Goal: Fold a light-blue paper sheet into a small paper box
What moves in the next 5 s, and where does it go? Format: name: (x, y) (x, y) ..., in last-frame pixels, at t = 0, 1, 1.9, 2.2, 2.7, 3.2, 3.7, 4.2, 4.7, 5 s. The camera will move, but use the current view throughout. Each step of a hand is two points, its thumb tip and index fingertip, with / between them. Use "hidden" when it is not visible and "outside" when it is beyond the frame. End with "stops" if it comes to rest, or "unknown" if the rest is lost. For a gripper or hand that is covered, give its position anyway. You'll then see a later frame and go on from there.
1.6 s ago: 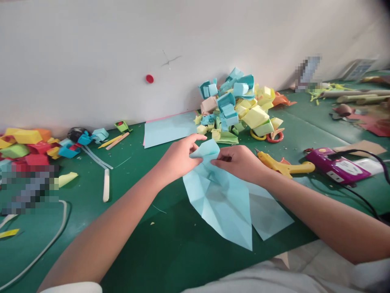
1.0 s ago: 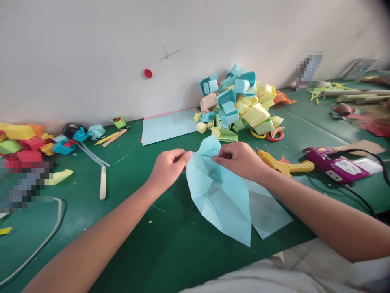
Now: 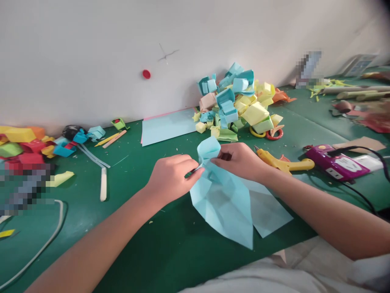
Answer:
light-blue creased origami paper: (222, 192) (214, 203) (211, 205) (217, 206) (215, 209) (213, 212) stops
left hand: (201, 169)/(195, 175) (205, 172)/(204, 176) (201, 173)/(198, 168) (202, 174)/(200, 176) (201, 174)/(196, 179) (197, 174)/(207, 173) (200, 181)/(207, 174) (200, 175)/(204, 171) (203, 178)/(203, 184) (200, 178)/(203, 182)
right hand: (213, 161)/(221, 165) (213, 171)/(212, 171) (212, 170)/(216, 172) (211, 172)/(214, 175) (211, 172)/(220, 176) (220, 174)/(217, 173) (222, 175)/(214, 179) (211, 175)/(209, 172) (211, 176)/(208, 178) (210, 174)/(210, 178)

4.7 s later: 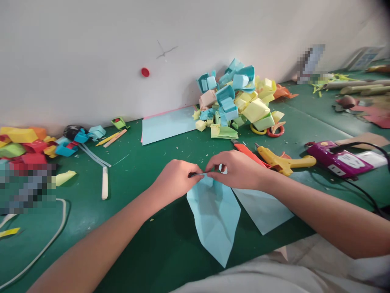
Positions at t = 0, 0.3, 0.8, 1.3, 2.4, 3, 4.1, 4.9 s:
light-blue creased origami paper: (215, 213) (213, 212) (211, 212) (214, 213) (216, 209) (208, 209) (224, 185) (212, 185)
left hand: (203, 176)/(202, 182) (200, 176)/(203, 180) (198, 176)/(200, 180) (195, 176)/(197, 181) (194, 177)/(190, 185) (192, 175)/(187, 181) (193, 171)/(180, 184) (188, 192)/(193, 171)
right hand: (211, 174)/(208, 176) (210, 171)/(210, 176) (212, 172)/(212, 176) (213, 175)/(213, 176) (207, 176)/(209, 177) (208, 173)/(204, 174) (211, 160)/(204, 156) (211, 177)/(199, 179)

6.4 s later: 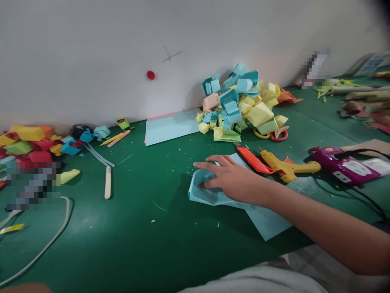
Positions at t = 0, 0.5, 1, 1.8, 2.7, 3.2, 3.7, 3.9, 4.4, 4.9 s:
light-blue creased origami paper: (214, 190) (215, 190) (216, 192) (212, 191) (192, 173) (194, 176) (198, 177) (198, 188) (200, 181) (209, 181)
right hand: (224, 181)/(202, 189) (223, 181)/(202, 189) (218, 184)/(201, 191) (221, 178)/(201, 186) (209, 171)/(210, 169) (208, 169)/(208, 169) (212, 170)/(211, 169) (209, 173)/(204, 174) (211, 171)/(204, 173) (208, 174)/(206, 170)

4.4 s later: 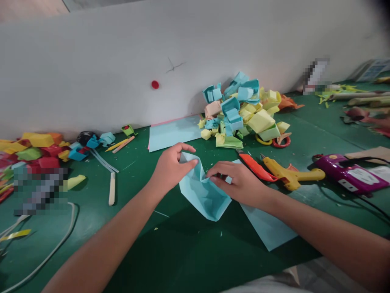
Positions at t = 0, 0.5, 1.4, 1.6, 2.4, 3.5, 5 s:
light-blue creased origami paper: (204, 189) (212, 189) (209, 187) (210, 188) (210, 188) (211, 186) (211, 193)
left hand: (197, 162)/(193, 155) (212, 180)/(208, 155) (204, 178)/(202, 165) (204, 178)/(200, 178) (201, 171)/(183, 187) (209, 182)/(198, 173) (211, 185)/(205, 188)
right hand: (214, 178)/(207, 180) (211, 181)/(209, 177) (213, 180)/(219, 183) (213, 179)/(223, 184) (217, 180)/(227, 182) (217, 183)/(217, 184) (216, 179)/(218, 181)

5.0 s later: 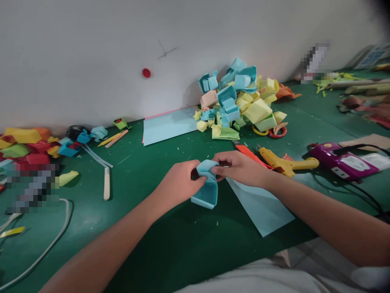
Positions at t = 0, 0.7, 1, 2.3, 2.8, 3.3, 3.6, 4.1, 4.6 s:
light-blue creased origami paper: (206, 185) (208, 179) (210, 177) (211, 182) (208, 181) stops
left hand: (206, 177)/(200, 180) (203, 174)/(199, 180) (203, 173)/(200, 179) (206, 173)/(193, 179) (205, 173)/(202, 175) (206, 174)/(204, 167) (206, 175)/(205, 172) (206, 174)/(207, 175) (202, 175)/(201, 180)
right hand: (210, 171)/(213, 173) (219, 179)/(211, 170) (225, 176)/(214, 169) (212, 177)/(214, 174) (209, 173)/(216, 176) (212, 171)/(225, 173) (213, 175)/(220, 173) (210, 170)/(212, 170) (208, 182)/(212, 170)

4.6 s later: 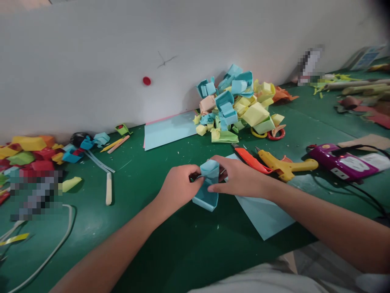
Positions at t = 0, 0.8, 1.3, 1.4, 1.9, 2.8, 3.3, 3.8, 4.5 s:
left hand: (202, 178)/(201, 183) (207, 175)/(192, 185) (205, 172)/(198, 178) (206, 172)/(198, 180) (204, 178)/(203, 179) (201, 178)/(192, 178) (199, 176)/(194, 165) (204, 178)/(211, 178) (204, 181)/(202, 182)
right hand: (208, 186)/(212, 174) (212, 178)/(207, 172) (212, 179)/(202, 159) (212, 178)/(202, 156) (212, 176)/(209, 169) (209, 179)/(208, 172) (216, 176)/(212, 164) (216, 177)/(210, 168) (211, 181)/(212, 177)

